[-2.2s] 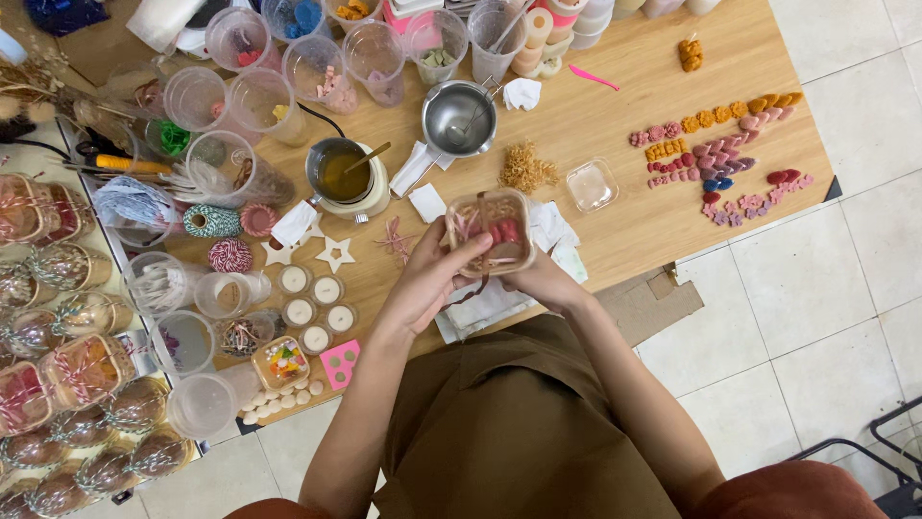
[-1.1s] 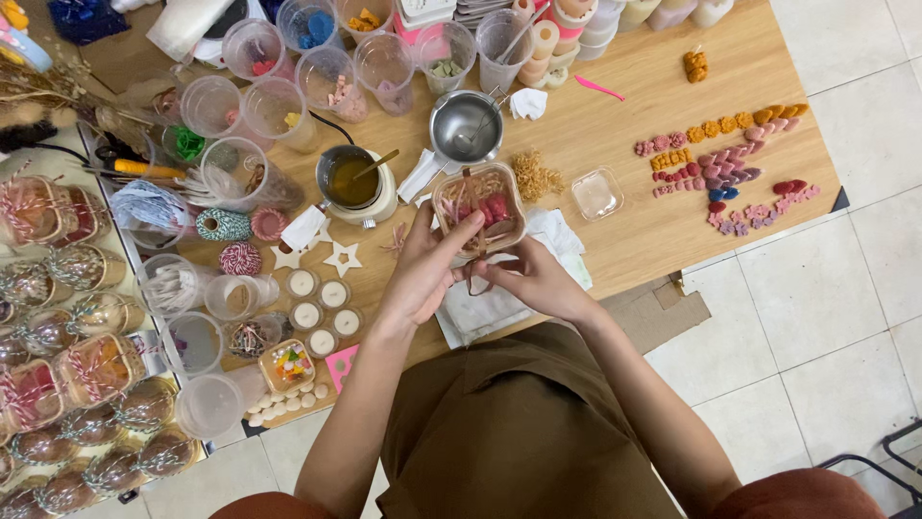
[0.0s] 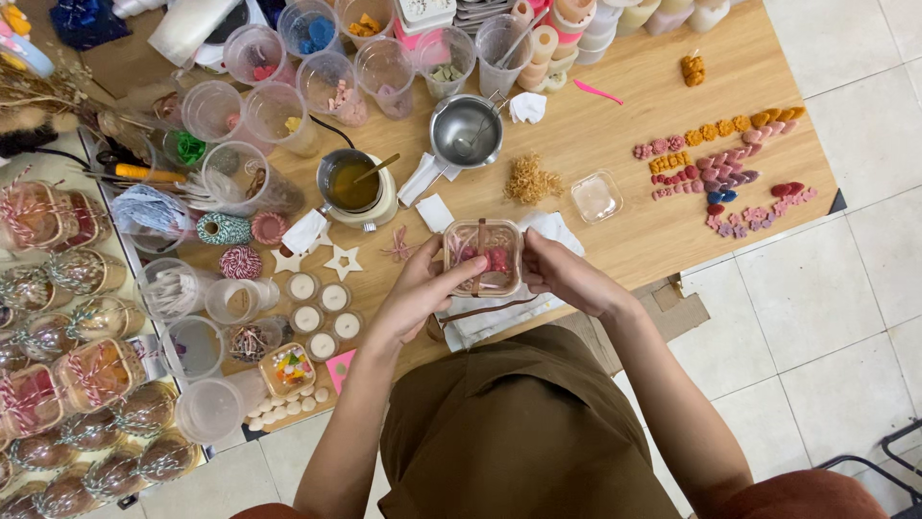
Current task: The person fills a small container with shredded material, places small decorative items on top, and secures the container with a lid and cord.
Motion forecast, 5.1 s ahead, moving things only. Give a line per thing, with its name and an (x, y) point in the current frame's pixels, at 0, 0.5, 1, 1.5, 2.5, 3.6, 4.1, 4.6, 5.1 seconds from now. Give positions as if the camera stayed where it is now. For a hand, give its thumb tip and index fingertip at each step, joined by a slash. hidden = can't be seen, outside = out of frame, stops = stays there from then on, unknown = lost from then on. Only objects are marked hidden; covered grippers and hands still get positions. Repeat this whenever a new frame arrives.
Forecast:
clear lidded container with pink decorations: (483, 258) (496, 272) (492, 282) (488, 285) (496, 288) stops
brown cord: (480, 277) (497, 272) (493, 280) (493, 282) (508, 280) (497, 271) (493, 284) (494, 287) (504, 292)
left hand: (480, 262)/(466, 239) (476, 268)/(478, 249) (483, 282)/(478, 259) (480, 286)/(474, 263) (453, 272)/(453, 281) (494, 277)/(494, 271) (489, 290)/(478, 287) (494, 292)/(488, 287) (480, 333)/(480, 332)
right hand: (523, 238)/(496, 251) (515, 275)/(506, 251) (510, 287)/(513, 278) (528, 264)/(532, 270) (560, 272)/(553, 259) (522, 278)/(522, 270) (513, 281)/(513, 273) (510, 283)/(506, 286) (535, 247)/(539, 259)

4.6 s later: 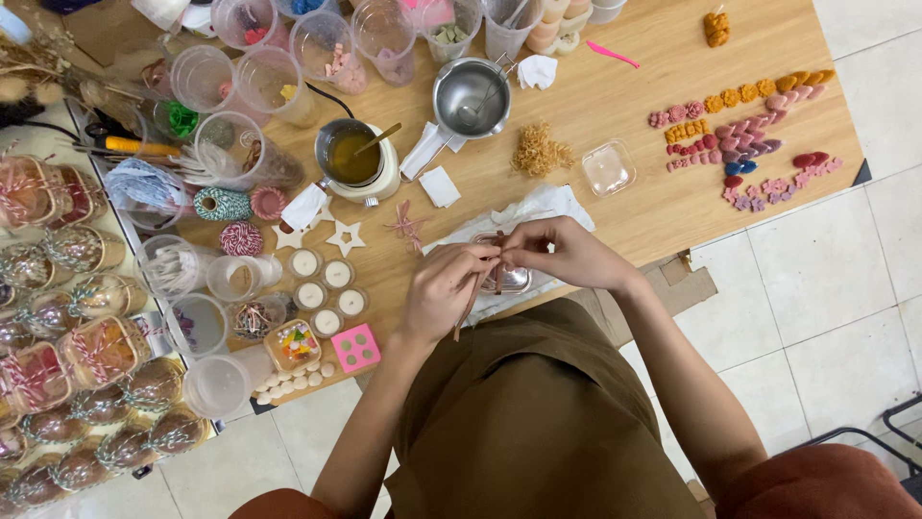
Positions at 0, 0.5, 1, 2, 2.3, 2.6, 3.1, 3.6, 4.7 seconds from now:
brown cord: (496, 262) (506, 268) (500, 253) (506, 249) (505, 250) (510, 254) (513, 264) stops
left hand: (496, 268)/(489, 263) (481, 309)/(482, 308) (459, 281)/(459, 281) (472, 284)/(475, 280) (470, 286)/(471, 288) (470, 291)/(466, 295) (467, 290)/(402, 267) (490, 291)/(467, 252) (496, 290)/(488, 288)
right hand: (512, 259)/(508, 261) (539, 221)/(543, 233) (548, 232)/(553, 239) (554, 221)/(560, 229) (550, 221)/(553, 226) (554, 230)/(561, 233) (570, 245)/(567, 211) (532, 281)/(535, 266) (539, 254)/(547, 252)

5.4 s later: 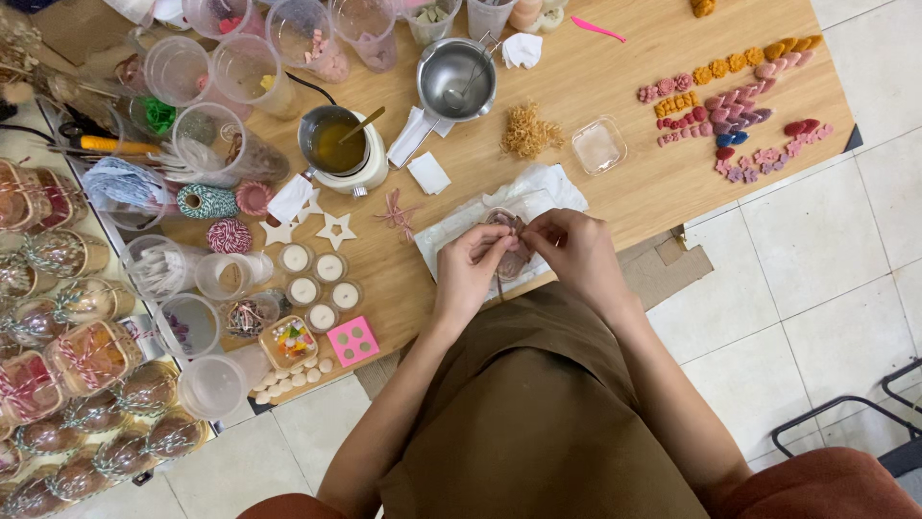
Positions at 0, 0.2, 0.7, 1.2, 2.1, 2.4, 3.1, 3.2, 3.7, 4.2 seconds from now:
right hand: (530, 237)/(533, 229) (534, 234)/(529, 222) (530, 236)/(524, 224) (529, 238)/(524, 229) (525, 240)/(516, 222) (523, 238)/(522, 229) (528, 245)/(530, 243) (528, 249)/(529, 243) (523, 249)/(515, 238) (522, 250)/(518, 242)

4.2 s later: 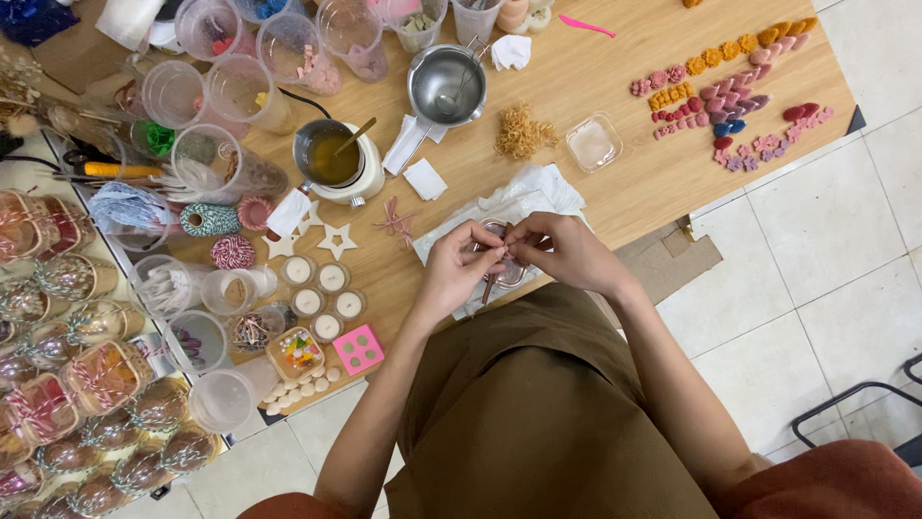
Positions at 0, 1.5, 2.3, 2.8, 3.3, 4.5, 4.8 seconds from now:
clear lidded container with pink decorations: (500, 254) (500, 254) (499, 247) (500, 249) (496, 255) (222, 368) (38, 435)
brown cord: (501, 255) (503, 240) (500, 247) (499, 249) (496, 255) (219, 364) (30, 435)
left hand: (499, 250)/(496, 247) (496, 245)/(496, 237) (481, 257)/(473, 248) (478, 272)/(462, 242) (483, 308)/(459, 219) (254, 398)/(171, 349) (81, 443)/outside
right hand: (515, 251)/(511, 243) (515, 242)/(514, 238) (539, 241)/(545, 240) (533, 251)/(530, 218) (540, 249)/(541, 216) (373, 297)/(361, 269) (319, 325)/(303, 301)

